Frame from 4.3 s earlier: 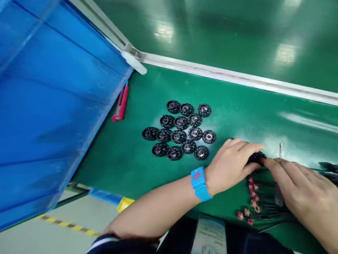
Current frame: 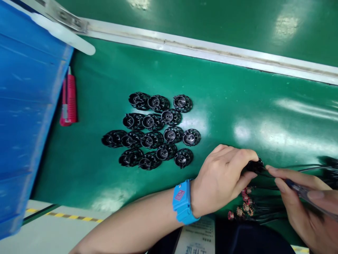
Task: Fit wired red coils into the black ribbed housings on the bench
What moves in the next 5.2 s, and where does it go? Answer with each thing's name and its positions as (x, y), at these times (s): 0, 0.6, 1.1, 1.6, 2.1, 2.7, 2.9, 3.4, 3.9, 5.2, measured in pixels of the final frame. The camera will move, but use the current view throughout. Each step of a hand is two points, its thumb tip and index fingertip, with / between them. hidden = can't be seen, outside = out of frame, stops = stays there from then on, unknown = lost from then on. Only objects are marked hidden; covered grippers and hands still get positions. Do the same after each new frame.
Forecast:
black ribbed housing: (255, 167) (254, 145) stops
red coil with black wire: (258, 167) (257, 147) stops
red coil with black wire: hidden hidden (255, 177) (252, 165) (252, 172) (253, 172) (254, 173) (258, 172) (264, 188) (265, 182)
screwdriver with translucent handle: (301, 190) (263, 187) (298, 199) (295, 202) (287, 200) (287, 202) (286, 205) (314, 215) (307, 215) (304, 219)
left hand: (256, 173)/(257, 162) (251, 158)/(249, 150) (251, 191)/(263, 176) (258, 174)/(254, 166) (255, 180)/(259, 169) (255, 181)/(261, 166) (255, 178)/(262, 166) (264, 180)/(256, 171) (270, 190)/(263, 183) (271, 191)/(262, 179)
right hand: (280, 201)/(278, 178) (265, 180)/(252, 175) (279, 179)/(280, 181) (273, 177)/(275, 175) (270, 182)/(269, 176) (270, 184)/(268, 179) (269, 187)/(266, 183) (270, 190)/(282, 185) (267, 185)/(274, 177) (271, 185)/(272, 192)

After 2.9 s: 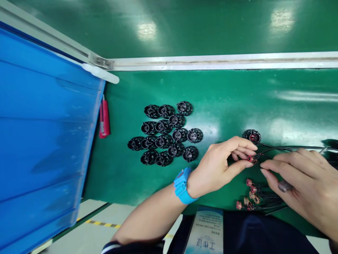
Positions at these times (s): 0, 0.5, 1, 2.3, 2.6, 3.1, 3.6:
red coil with black wire: (251, 159) (251, 156) (256, 168) (258, 164) (256, 164) (256, 165) (255, 162)
screwdriver with translucent handle: (285, 186) (307, 189) (297, 187) (295, 191) (293, 189) (294, 192) (293, 187)
left hand: (253, 165)/(257, 152) (256, 161)/(250, 155) (258, 167)/(255, 163) (262, 170)/(256, 162) (262, 170)/(256, 161) (264, 169)/(254, 160) (260, 170)/(255, 160)
right hand: (268, 172)/(265, 168) (268, 173)/(275, 165) (263, 168)/(264, 157) (265, 166)/(265, 172) (262, 164)/(263, 170) (265, 168)/(263, 173) (257, 167)/(262, 165)

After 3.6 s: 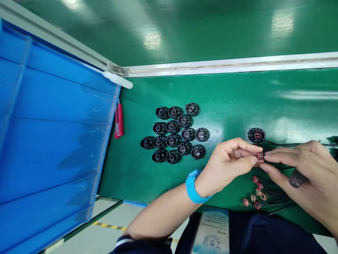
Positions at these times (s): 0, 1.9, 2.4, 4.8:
black ribbed housing: (202, 135) (202, 135) (202, 135) (215, 138)
red coil with black wire: (260, 157) (266, 166) (266, 170) (272, 155)
screwdriver with translucent handle: (298, 179) (311, 192) (320, 202) (320, 182)
left hand: (265, 163)/(260, 154) (270, 178)/(252, 150) (269, 184)/(255, 159) (213, 145)/(211, 134)
right hand: (263, 162)/(267, 159) (279, 166)/(277, 171) (281, 171)/(276, 166) (274, 161)/(272, 156)

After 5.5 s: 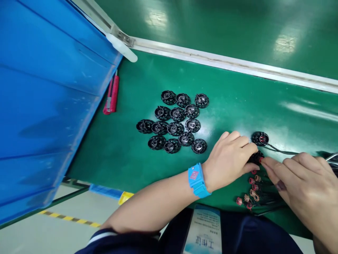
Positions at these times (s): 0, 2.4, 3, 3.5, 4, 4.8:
black ribbed housing: (256, 157) (257, 160) (256, 154) (255, 137) stops
red coil with black wire: (261, 160) (259, 161) (259, 155) (258, 137) stops
red coil with black wire: (255, 172) (255, 172) (255, 172) (255, 172) (266, 162) (277, 172)
screwdriver with translucent handle: (283, 185) (302, 178) (315, 171) (327, 166) (306, 181) (319, 190)
left hand: (257, 169)/(251, 153) (255, 168)/(257, 155) (255, 159)/(257, 147) (261, 159)/(261, 160) (269, 175)/(269, 162) (280, 182)/(270, 171)
right hand: (270, 168)/(267, 163) (285, 187)/(301, 187) unknown

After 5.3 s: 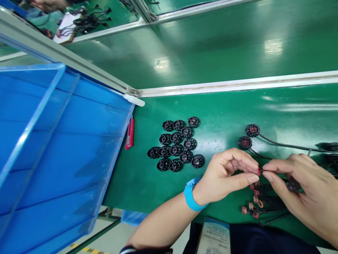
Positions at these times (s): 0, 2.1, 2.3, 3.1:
black ribbed housing: (198, 161) (201, 156) (233, 167) (247, 168)
red coil with black wire: (258, 171) hidden hidden (251, 171)
screwdriver with translucent handle: (294, 183) hidden hidden (308, 158)
left hand: (263, 183)/(255, 174) (201, 162)/(201, 155) (234, 173)/(234, 162) (248, 173)/(260, 152)

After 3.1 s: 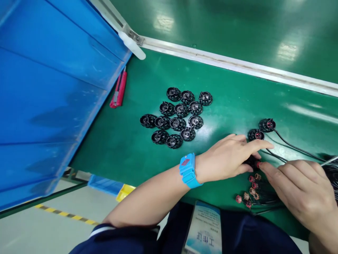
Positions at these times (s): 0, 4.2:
black ribbed housing: (251, 162) (259, 143)
red coil with black wire: (258, 164) (271, 143)
left hand: (249, 166)/(270, 149) (256, 175)/(255, 171)
right hand: (271, 174)/(263, 166) (302, 183)/(298, 173)

